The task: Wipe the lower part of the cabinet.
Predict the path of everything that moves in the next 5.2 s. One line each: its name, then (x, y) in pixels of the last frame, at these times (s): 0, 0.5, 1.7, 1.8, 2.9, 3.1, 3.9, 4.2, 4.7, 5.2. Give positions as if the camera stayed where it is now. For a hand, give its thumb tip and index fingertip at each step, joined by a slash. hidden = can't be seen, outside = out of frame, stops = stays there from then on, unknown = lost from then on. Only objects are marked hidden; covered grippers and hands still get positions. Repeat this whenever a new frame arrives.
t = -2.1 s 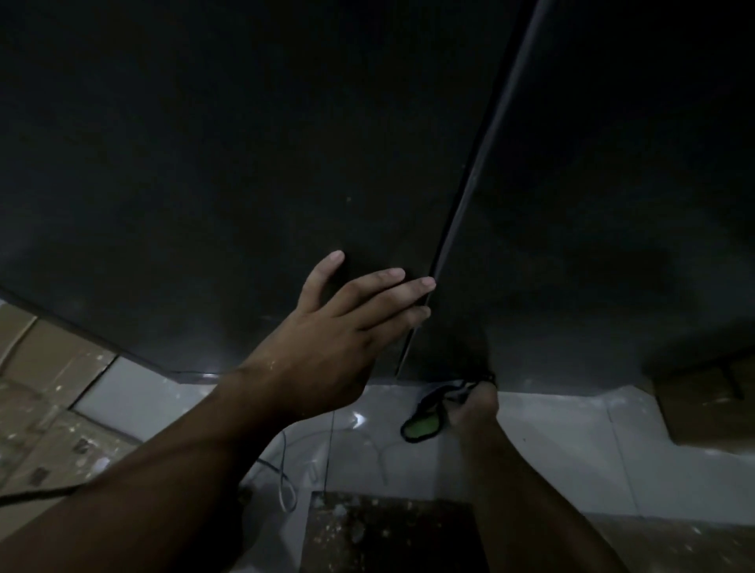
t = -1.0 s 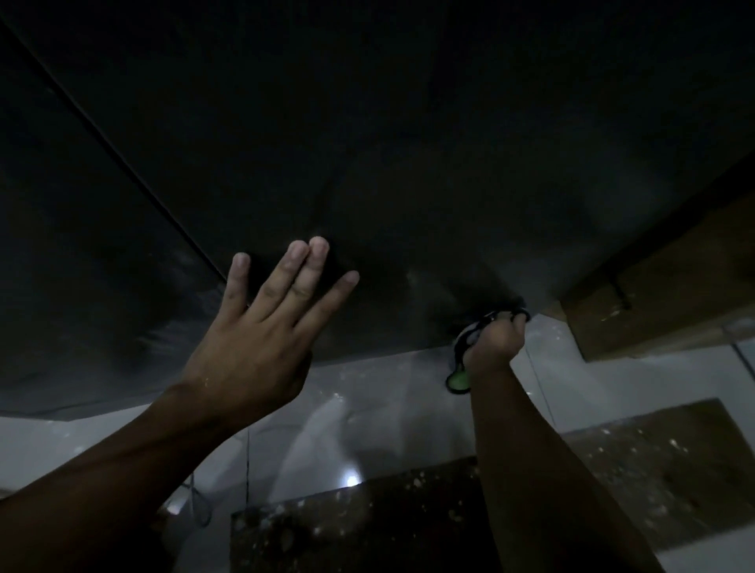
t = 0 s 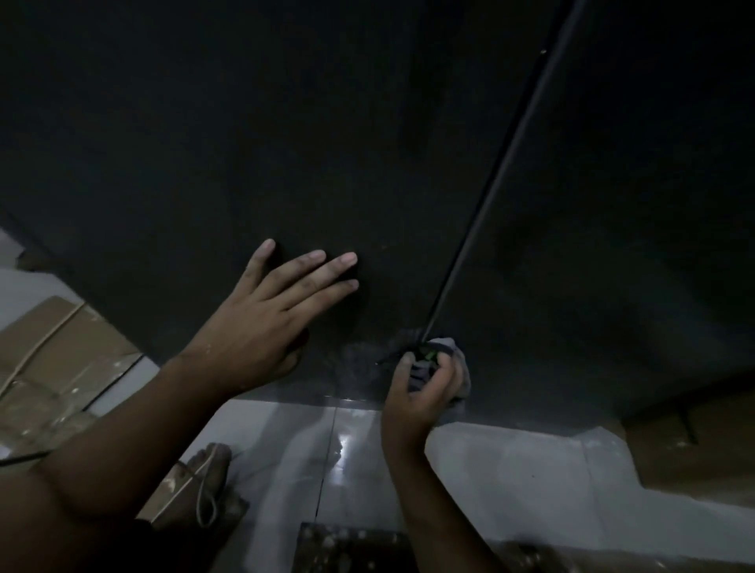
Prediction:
gray and green cleaning cloth: (434, 369) (353, 360) (392, 366) (386, 363) (317, 357) (354, 375) (314, 376) (328, 389) (316, 387) hidden
left hand: (293, 337)/(348, 273) (286, 319)/(332, 275) (294, 327)/(336, 275) (294, 324)/(335, 273) (236, 315)/(276, 285) (221, 314)/(263, 287) (220, 341)/(234, 294) (190, 357)/(193, 304) (187, 362)/(185, 304) (145, 356)/(138, 307)
right hand: (409, 356)/(433, 348) (357, 377)/(348, 356) (361, 377)/(394, 353) (353, 366)/(392, 345) (289, 408)/(277, 373) (332, 405)/(308, 379) (290, 412)/(254, 390) (307, 421)/(274, 404) (303, 417)/(280, 401) unknown

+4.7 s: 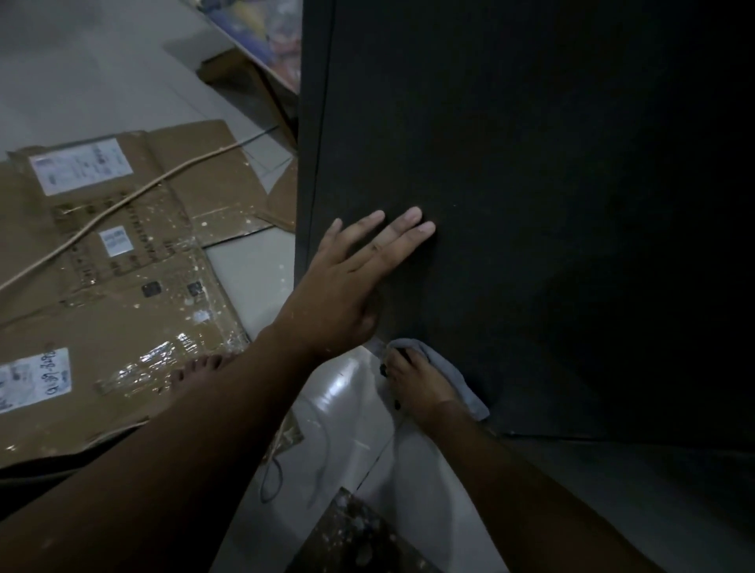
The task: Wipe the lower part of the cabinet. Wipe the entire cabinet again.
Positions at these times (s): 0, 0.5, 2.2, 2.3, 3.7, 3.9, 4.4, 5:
gray and green cleaning cloth: (434, 372) hidden hidden (367, 358) hidden hidden outside outside
left hand: (378, 292)/(419, 223) (334, 255)/(362, 193) (333, 147)/(313, 108) (330, 143)/(313, 104) unknown

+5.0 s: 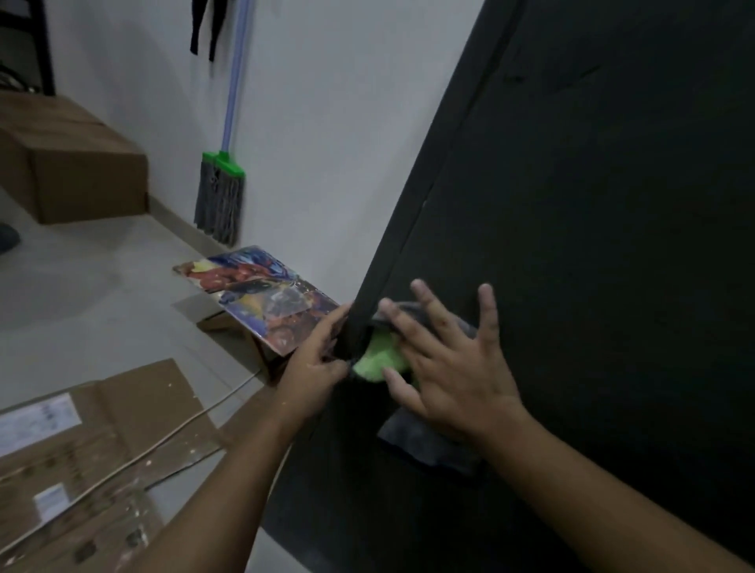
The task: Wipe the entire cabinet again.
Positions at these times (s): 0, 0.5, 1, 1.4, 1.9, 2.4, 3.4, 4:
gray and green cleaning cloth: (413, 390) (400, 444) (366, 504) (449, 389) (400, 484) (462, 238) (593, 449) outside
left hand: (347, 377)/(354, 313) (337, 344)/(346, 317) (332, 339)/(345, 321) (340, 336)/(345, 315) (345, 332)/(344, 311) (349, 318)/(357, 302) (462, 401)/(441, 336) outside
right hand: (396, 365)/(394, 314) (399, 421)/(380, 403) (391, 503)/(370, 474) (473, 375)/(456, 327) (427, 477)/(414, 459) (492, 217)/(484, 166) (622, 436)/(590, 385) outside

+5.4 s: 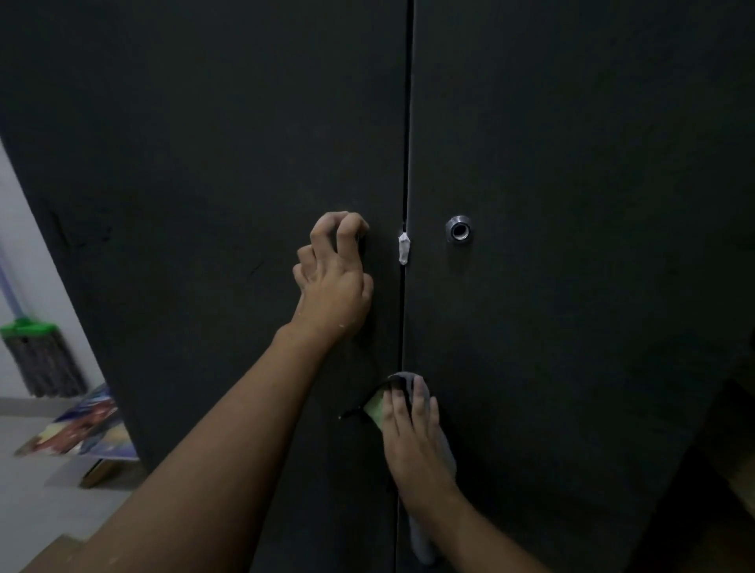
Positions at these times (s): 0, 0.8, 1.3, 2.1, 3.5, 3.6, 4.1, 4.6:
gray and green cleaning cloth: (403, 431) (468, 351) (575, 285) (299, 142) (165, 239) (157, 237) (37, 171) outside
left hand: (357, 276)/(366, 223) (358, 278)/(362, 223) (370, 275)/(373, 221) (275, 223)/(259, 172) (208, 213)/(190, 194) (191, 207)/(172, 180) (26, 99)/(0, 75) outside
right hand: (396, 436)/(398, 383) (460, 341)/(459, 285) (582, 210)/(604, 156) (308, 152)/(272, 92) (272, 185)/(238, 154) (271, 185)/(238, 152) (249, 173)/(229, 152) outside

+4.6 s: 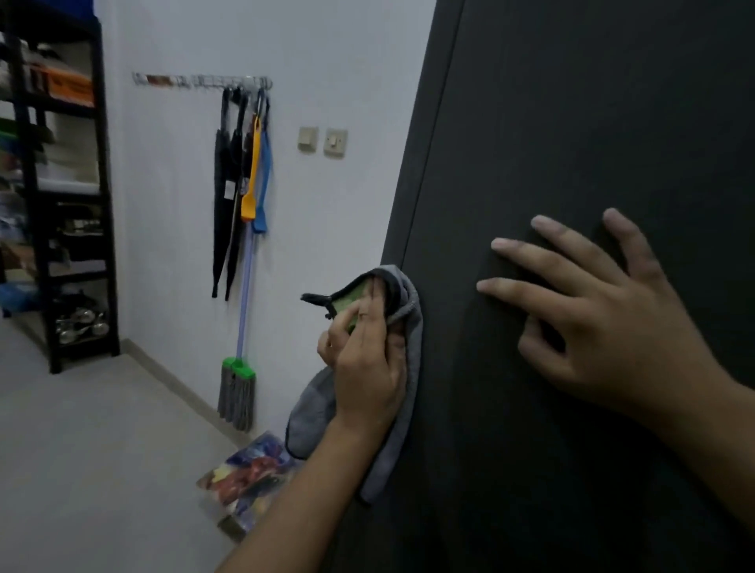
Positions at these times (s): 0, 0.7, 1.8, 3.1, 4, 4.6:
gray and green cleaning cloth: (363, 372) (421, 102) outside outside outside hidden
left hand: (387, 325)/(371, 289) (466, 58)/(454, 17) outside outside outside outside
right hand: (530, 323)/(497, 277) (665, 84)/(637, 7) outside outside outside unknown

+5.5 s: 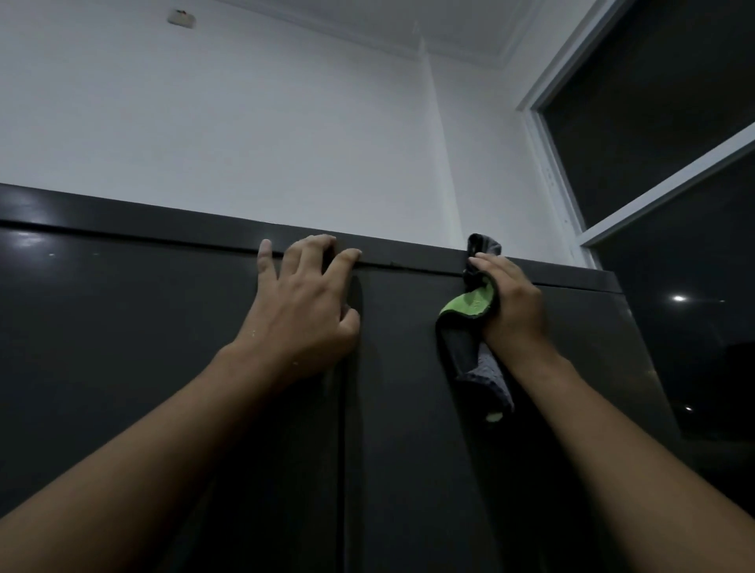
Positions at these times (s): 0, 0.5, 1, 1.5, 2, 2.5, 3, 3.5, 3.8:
gray and green cleaning cloth: (474, 328) (496, 353) (600, 328) (631, 389) (569, 385) (424, 375) (321, 466) outside outside
left hand: (351, 304)/(356, 242) (443, 278)/(430, 237) (508, 289)/(499, 247) (527, 296)/(514, 250) (498, 281)/(487, 246) (282, 253)/(304, 226) (102, 317)/(158, 271) outside/(23, 323) outside
right hand: (477, 297)/(473, 261) (482, 312)/(470, 282) (605, 293)/(605, 270) (624, 354)/(626, 318) (556, 340)/(542, 302) (415, 320)/(421, 269) (312, 393)/(290, 355) outside (37, 467)/(59, 393)

